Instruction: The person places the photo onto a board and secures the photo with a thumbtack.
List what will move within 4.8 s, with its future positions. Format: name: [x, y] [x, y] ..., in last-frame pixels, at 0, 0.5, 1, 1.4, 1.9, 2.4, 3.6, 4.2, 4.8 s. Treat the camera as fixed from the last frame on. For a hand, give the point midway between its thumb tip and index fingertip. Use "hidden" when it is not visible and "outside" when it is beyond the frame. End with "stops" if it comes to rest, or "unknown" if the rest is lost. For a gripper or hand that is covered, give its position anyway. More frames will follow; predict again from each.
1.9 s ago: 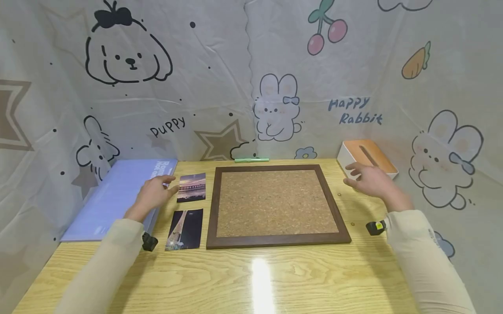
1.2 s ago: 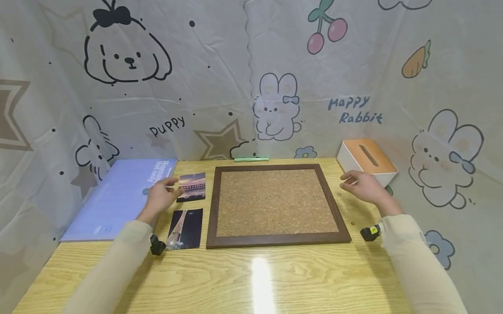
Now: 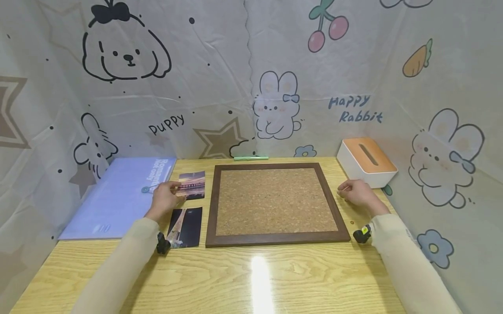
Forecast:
purple sunset bridge photo: [191, 186] [188, 186] [189, 185] [190, 185] [190, 183] [195, 181] [232, 194] [242, 204] [243, 208]
blue thumbtack: [339, 192] hidden hidden hidden hidden [328, 188] [301, 179] [285, 184] [270, 192]
left hand: [185, 189] [183, 190] [183, 189] [184, 187] [184, 185] [188, 184] [224, 196] [234, 205] [236, 210]
right hand: [335, 190] [336, 191] [336, 193] [337, 192] [334, 188] [327, 185] [299, 179] [284, 183] [269, 192]

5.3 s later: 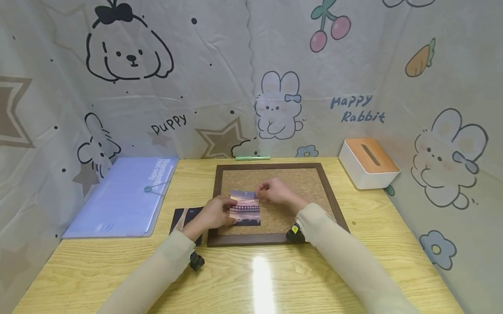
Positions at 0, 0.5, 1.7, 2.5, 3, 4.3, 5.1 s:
left hand: [238, 210] [238, 210] [238, 210] [238, 210] [238, 210] [238, 210] [229, 202]

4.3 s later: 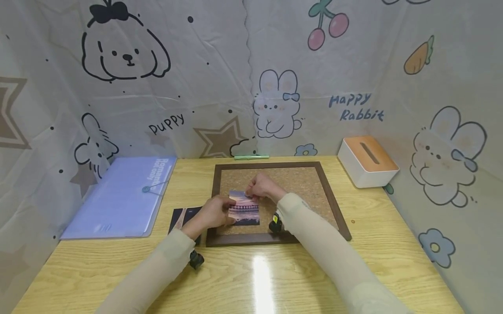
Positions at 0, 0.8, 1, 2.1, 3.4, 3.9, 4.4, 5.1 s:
dark night tower photo: [182, 222] [182, 222] [182, 222] [182, 222] [186, 227] [186, 225] [185, 226] [190, 203]
orange-red thumbtack: [353, 221] [353, 221] [353, 221] [353, 221] [353, 221] [353, 220] [352, 219] [351, 205]
left hand: [237, 210] [228, 202] [223, 200] [191, 209] [183, 220] [182, 220] [181, 217] [182, 194]
right hand: [247, 194] [259, 191] [267, 191] [306, 196] [346, 211] [349, 219] [351, 217] [348, 201]

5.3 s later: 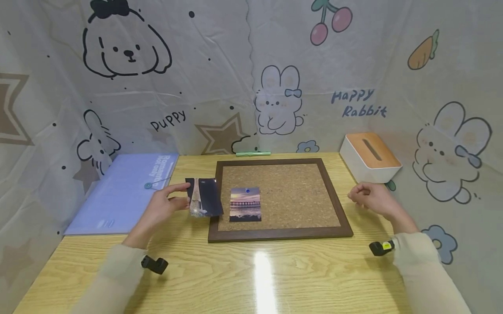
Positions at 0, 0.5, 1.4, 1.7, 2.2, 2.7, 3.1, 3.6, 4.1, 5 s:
dark night tower photo: [204, 197] [232, 191] [270, 196] [280, 197] [290, 199] [294, 204] stops
orange-red thumbtack: [349, 196] [340, 187] [320, 180] [314, 178] [305, 179] [296, 188] [293, 190] stops
left hand: [191, 190] [219, 185] [257, 189] [267, 190] [278, 192] [280, 197] stops
right hand: [347, 194] [339, 187] [317, 178] [312, 177] [303, 177] [295, 186] [293, 191] stops

